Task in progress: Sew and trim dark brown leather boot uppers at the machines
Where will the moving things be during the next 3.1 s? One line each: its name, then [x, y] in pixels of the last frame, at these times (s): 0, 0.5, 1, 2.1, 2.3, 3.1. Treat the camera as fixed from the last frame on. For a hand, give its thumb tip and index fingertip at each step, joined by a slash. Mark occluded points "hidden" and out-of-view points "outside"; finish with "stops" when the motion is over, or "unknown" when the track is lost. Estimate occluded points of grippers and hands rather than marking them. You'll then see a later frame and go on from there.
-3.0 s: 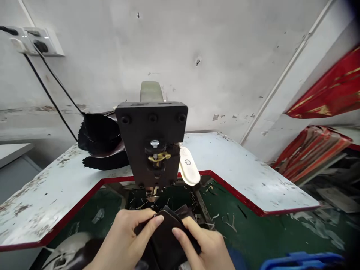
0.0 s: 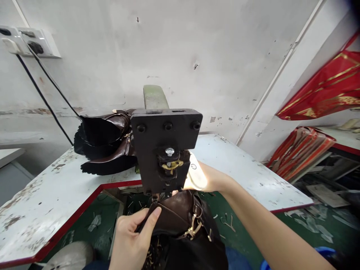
dark brown leather boot upper: [180, 225] [148, 240] [151, 244] outside outside [153, 249]
left hand: [158, 209]/[152, 237] [141, 207]/[123, 229] [161, 216]/[152, 220] outside/[142, 248] outside/[140, 254] unknown
right hand: [171, 188]/[179, 169] [174, 201]/[175, 193] [153, 209]/[155, 192] outside/[188, 267] outside/[193, 269] [170, 206]/[172, 197]

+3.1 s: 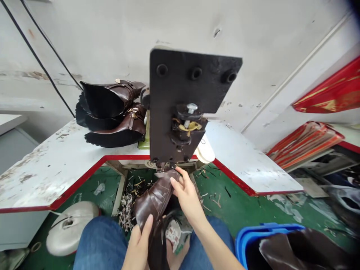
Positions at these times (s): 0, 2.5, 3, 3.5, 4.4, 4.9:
dark brown leather boot upper: [155, 210] hidden hidden [43, 143] stops
dark brown leather boot upper: hidden hidden [260, 247] [183, 210] [167, 201] [171, 196]

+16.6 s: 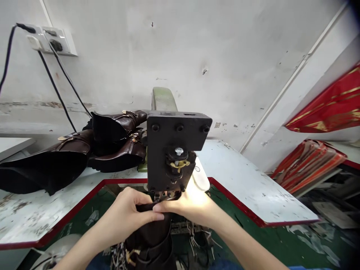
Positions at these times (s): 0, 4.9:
right hand: [157, 208]/[158, 194] outside

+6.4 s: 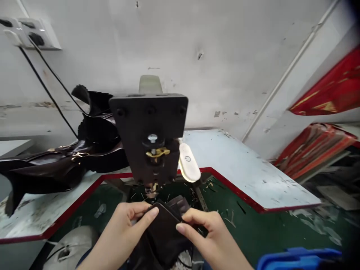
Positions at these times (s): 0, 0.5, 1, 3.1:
dark brown leather boot upper: [166, 232] [157, 226] [160, 222] [167, 221]
left hand: [161, 207]/[153, 231] [155, 197]/[140, 221] [143, 201]/[136, 224] [149, 199]/[143, 216]
right hand: [177, 223]/[184, 237] [169, 214]/[172, 229] [162, 190]/[165, 192] [172, 193]/[179, 185]

